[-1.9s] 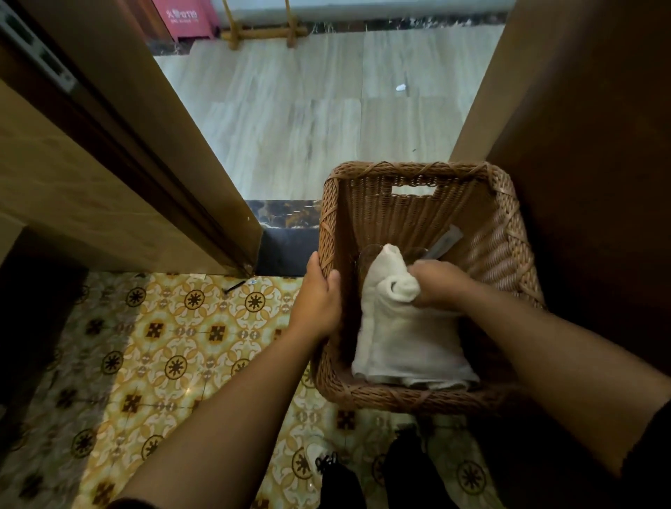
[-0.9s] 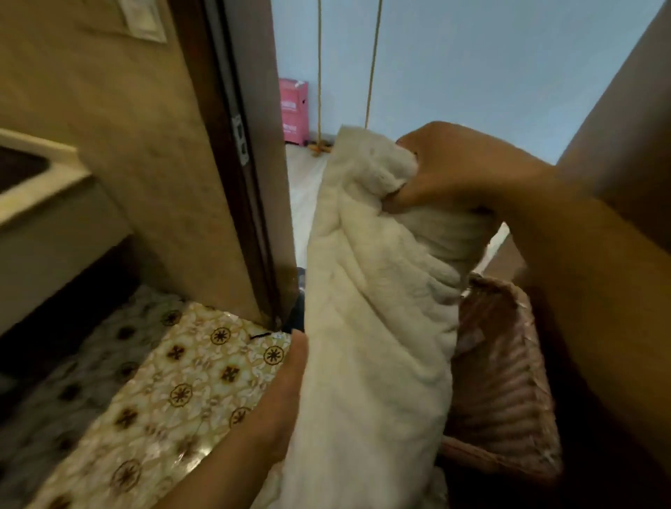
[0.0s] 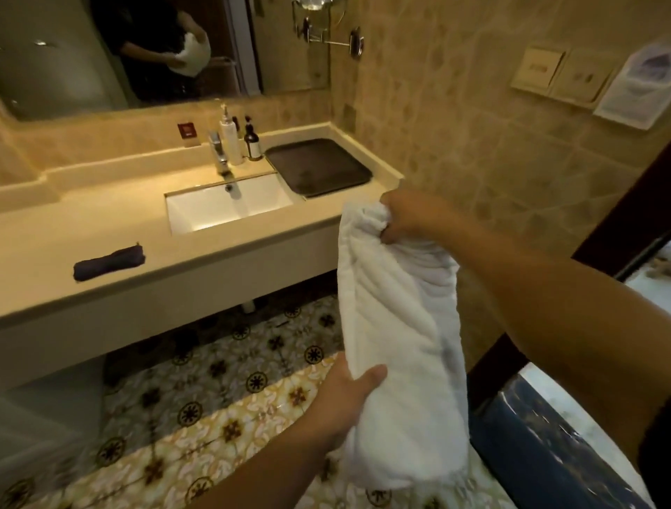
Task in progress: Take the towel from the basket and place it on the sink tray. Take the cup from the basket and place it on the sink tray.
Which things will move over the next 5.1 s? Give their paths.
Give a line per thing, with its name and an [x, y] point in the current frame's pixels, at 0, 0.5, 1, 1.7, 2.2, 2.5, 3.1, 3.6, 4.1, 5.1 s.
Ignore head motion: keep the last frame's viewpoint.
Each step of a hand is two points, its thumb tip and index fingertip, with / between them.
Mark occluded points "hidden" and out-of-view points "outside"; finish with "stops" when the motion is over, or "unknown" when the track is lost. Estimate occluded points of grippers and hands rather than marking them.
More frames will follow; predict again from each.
white folded towel: [404, 346] [375, 202] [354, 152] [350, 165] stops
left hand: [385, 367]/[381, 350] [364, 201]/[362, 200] [343, 149]/[343, 151] [338, 164]/[338, 166] [340, 166]/[326, 163] [355, 167]/[347, 164] [333, 150]/[329, 155] [332, 165]/[329, 164] [377, 212]/[381, 206] outside
right hand: [379, 240]/[387, 219] [349, 141]/[350, 130] [324, 110]/[323, 102] [320, 144]/[316, 139] [319, 146]/[314, 136] [319, 147]/[318, 143] [327, 140]/[328, 140] [347, 167]/[353, 160] [385, 218]/[405, 213] outside

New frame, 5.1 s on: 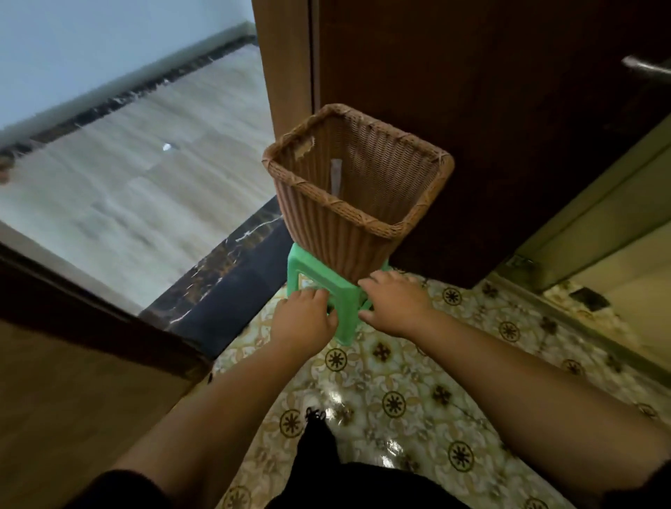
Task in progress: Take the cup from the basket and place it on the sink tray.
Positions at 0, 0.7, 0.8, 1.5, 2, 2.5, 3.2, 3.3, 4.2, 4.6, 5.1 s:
clear plastic cup: hidden hidden hidden [314, 214] [313, 214] [322, 201] [319, 179] [311, 207] outside outside hidden
clear plastic cup: hidden hidden hidden [332, 200] [331, 201] [342, 185] [341, 130] [335, 143] outside outside hidden
wrapped toothbrush package: [335, 176] [335, 176] [335, 176] [335, 176] [336, 177] [346, 158] [348, 92] [337, 93] outside hidden hidden
left hand: [334, 309]/[323, 297] [346, 180]/[338, 175] [346, 171]/[337, 169] [330, 214]/[299, 227] [326, 214]/[296, 225] [336, 202]/[305, 210] [343, 176]/[292, 194] [334, 200]/[285, 225] outside outside unknown
right hand: [355, 311]/[360, 278] [359, 187]/[361, 174] [357, 182]/[357, 172] [337, 214]/[342, 193] [331, 213]/[334, 194] [342, 197]/[342, 182] [354, 148]/[328, 131] [346, 164]/[322, 143] outside outside unknown

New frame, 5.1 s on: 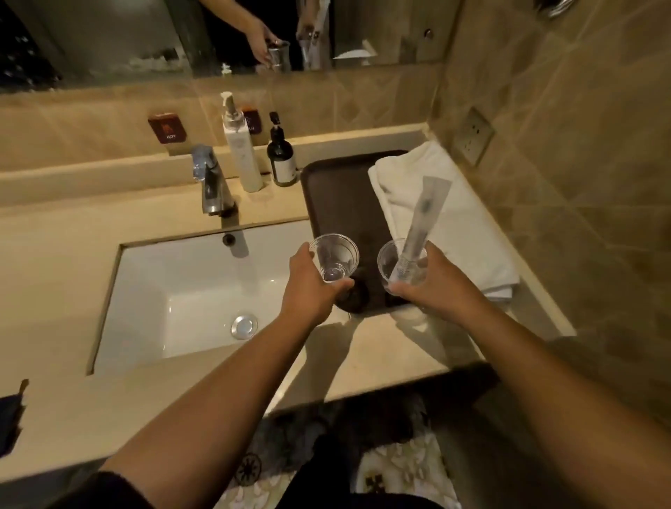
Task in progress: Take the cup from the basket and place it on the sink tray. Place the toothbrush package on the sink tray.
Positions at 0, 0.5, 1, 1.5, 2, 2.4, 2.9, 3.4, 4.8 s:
clear plastic cup: [334, 258] [326, 185] stops
clear plastic cup: [402, 263] [366, 183] stops
wrapped toothbrush package: [420, 229] [377, 168] [371, 168] [371, 172] [390, 141] [367, 223] [371, 283] [365, 285] [366, 253]
left hand: [354, 280]/[312, 242] [343, 197]/[315, 174] [340, 193]/[313, 171] [340, 193]/[313, 171] [341, 191]/[312, 168] [364, 206]/[364, 219] [369, 265]/[368, 276] [372, 278]/[360, 261] [306, 265]/[298, 248]
right hand: [386, 287]/[412, 246] [359, 193]/[372, 169] [358, 186]/[371, 159] [368, 148]/[371, 150] [385, 114]/[384, 122] [361, 179]/[366, 183] [367, 240]/[367, 250] [361, 241]/[368, 246] [323, 265]/[330, 239]

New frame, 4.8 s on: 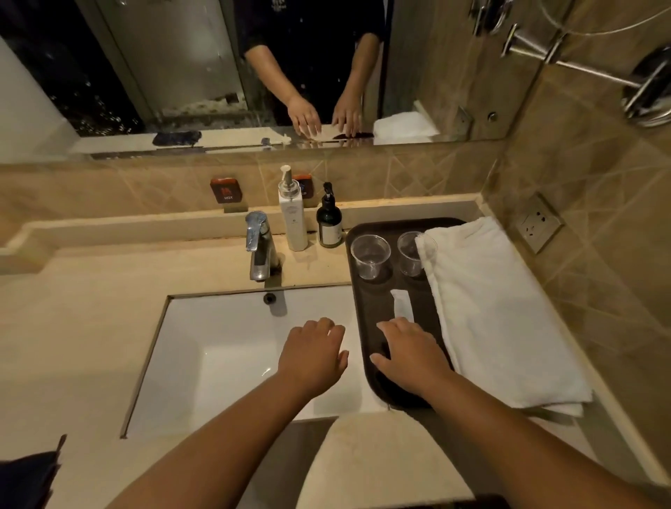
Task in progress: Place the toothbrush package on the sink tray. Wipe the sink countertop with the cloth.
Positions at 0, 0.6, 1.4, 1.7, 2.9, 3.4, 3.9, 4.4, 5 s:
dark folded cloth: [26, 481] [26, 481] [26, 481] [38, 471] [59, 287] [19, 457] outside [141, 261] [66, 454]
left hand: [348, 350]/[341, 327] [301, 414]/[287, 390] outside outside outside outside outside outside outside
right hand: [366, 351]/[375, 320] [331, 413]/[345, 368] outside outside [10, 309]/[15, 294] outside outside [98, 259]/[103, 252] [3, 501]/outside

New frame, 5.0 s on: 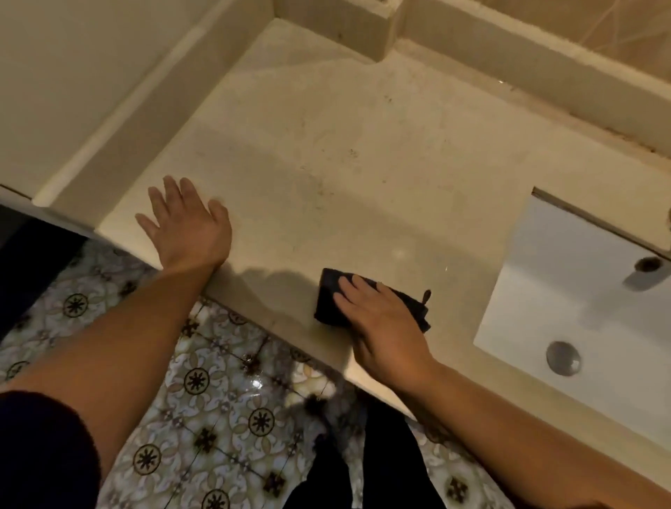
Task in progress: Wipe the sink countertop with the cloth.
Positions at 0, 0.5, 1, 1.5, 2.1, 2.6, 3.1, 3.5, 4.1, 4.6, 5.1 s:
dark folded cloth: [371, 301] [320, 372] [521, 115] [449, 276] [327, 432] [482, 99] [368, 220] [329, 340] [344, 405] [419, 423] [447, 269]
left hand: [210, 203]/[179, 183] [212, 202]/[181, 182] [213, 203]/[182, 185] [213, 202]/[179, 183] [213, 203]/[180, 184] [212, 204]/[180, 184] [211, 202]/[179, 184] [212, 201]/[180, 183] [294, 248]/[288, 217] [398, 385]/[405, 380] [395, 254]/[403, 244]
right hand: [353, 332]/[335, 291] [333, 342]/[309, 332] [521, 100]/[507, 101] [427, 299]/[424, 271] [341, 413]/[324, 385] [487, 84]/[469, 86] [355, 248]/[343, 225] [314, 358]/[294, 330] [342, 371]/[318, 362] [426, 434]/[433, 384] [490, 269]/[478, 259]

